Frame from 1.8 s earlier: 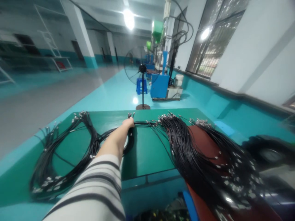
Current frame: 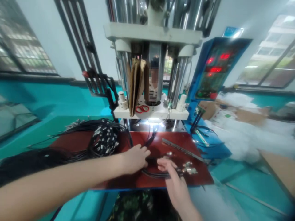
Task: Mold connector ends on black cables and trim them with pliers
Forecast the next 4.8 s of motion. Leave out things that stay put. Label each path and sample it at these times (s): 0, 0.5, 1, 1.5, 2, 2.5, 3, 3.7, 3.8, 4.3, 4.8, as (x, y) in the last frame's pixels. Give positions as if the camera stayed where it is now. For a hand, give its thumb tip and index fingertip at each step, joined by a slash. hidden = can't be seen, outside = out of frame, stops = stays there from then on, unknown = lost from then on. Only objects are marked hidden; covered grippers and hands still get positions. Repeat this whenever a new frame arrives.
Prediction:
black cable bundle with metal connectors: (130, 144) (138, 147) (140, 148) (140, 147) (141, 149) (141, 151) (142, 150) stops
metal connector fixture bar: (183, 151) (183, 151) (183, 151) (183, 151) (183, 151) (182, 146) (179, 145) stops
left hand: (143, 166)/(146, 166) (173, 164)/(170, 166) (181, 153)/(180, 158) (179, 154)/(177, 153) (178, 154)/(175, 155) (179, 156)/(177, 159) (178, 158)/(180, 164) (178, 153)/(176, 155) (179, 154)/(176, 156) (175, 147)/(174, 149) (176, 149)/(175, 151)
right hand: (169, 163)/(163, 161) (190, 146)/(184, 138) (178, 139)/(172, 140) (172, 138)/(167, 138) (197, 160)/(191, 154) (185, 151)/(181, 150) (181, 150)/(179, 148) (185, 152)/(181, 148) stops

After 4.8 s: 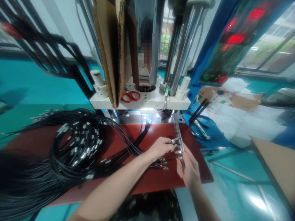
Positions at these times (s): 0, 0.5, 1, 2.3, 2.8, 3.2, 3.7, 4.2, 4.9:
black cable bundle with metal connectors: (134, 148) (136, 145) (140, 141) (135, 145) stops
left hand: (174, 147)/(173, 149) (176, 145)/(176, 149) (191, 164)/(192, 160) (176, 143)/(174, 145) (176, 148)/(175, 149) (175, 140)/(173, 144) (175, 140)/(172, 144) (174, 140)/(170, 141) (174, 139)/(170, 142)

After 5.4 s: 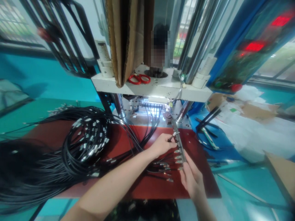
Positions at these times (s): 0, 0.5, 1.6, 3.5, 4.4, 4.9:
black cable bundle with metal connectors: (138, 146) (139, 144) (138, 143) (135, 139) stops
metal connector fixture bar: (180, 145) (183, 146) (182, 146) (179, 167) stops
black cable bundle with metal connectors: (151, 132) (151, 132) (151, 132) (150, 131) (154, 128) (170, 140)
left hand: (178, 144)/(174, 145) (173, 138)/(172, 142) (168, 130)/(167, 133) (155, 123)/(153, 119) (155, 120)/(157, 117) (173, 123)/(177, 128)

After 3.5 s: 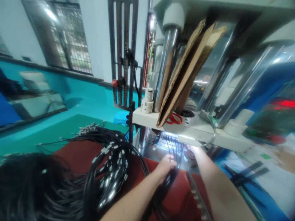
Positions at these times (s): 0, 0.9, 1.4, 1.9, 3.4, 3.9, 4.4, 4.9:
black cable bundle with metal connectors: (146, 172) (146, 172) (146, 172) (146, 172) (146, 172) (146, 172) (162, 185) (148, 201)
black cable bundle with metal connectors: (171, 174) (180, 176) (203, 199) outside (192, 185) (163, 164) (116, 108) (101, 139)
metal connector fixture bar: hidden hidden (187, 153) (233, 201) outside outside stops
left hand: (178, 164)/(175, 158) (183, 165)/(182, 159) (206, 176)/(214, 185) outside (204, 176)/(205, 185) (161, 144)/(165, 151) (107, 96)/(110, 98) (100, 131)/(94, 134)

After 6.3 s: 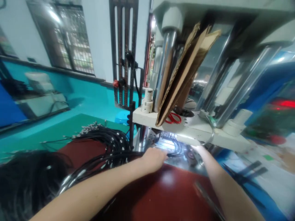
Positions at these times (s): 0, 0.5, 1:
black cable bundle with metal connectors: (134, 157) (139, 146) (173, 139)
left hand: (167, 157)/(163, 156) (166, 151)/(163, 151) (173, 148)/(171, 145)

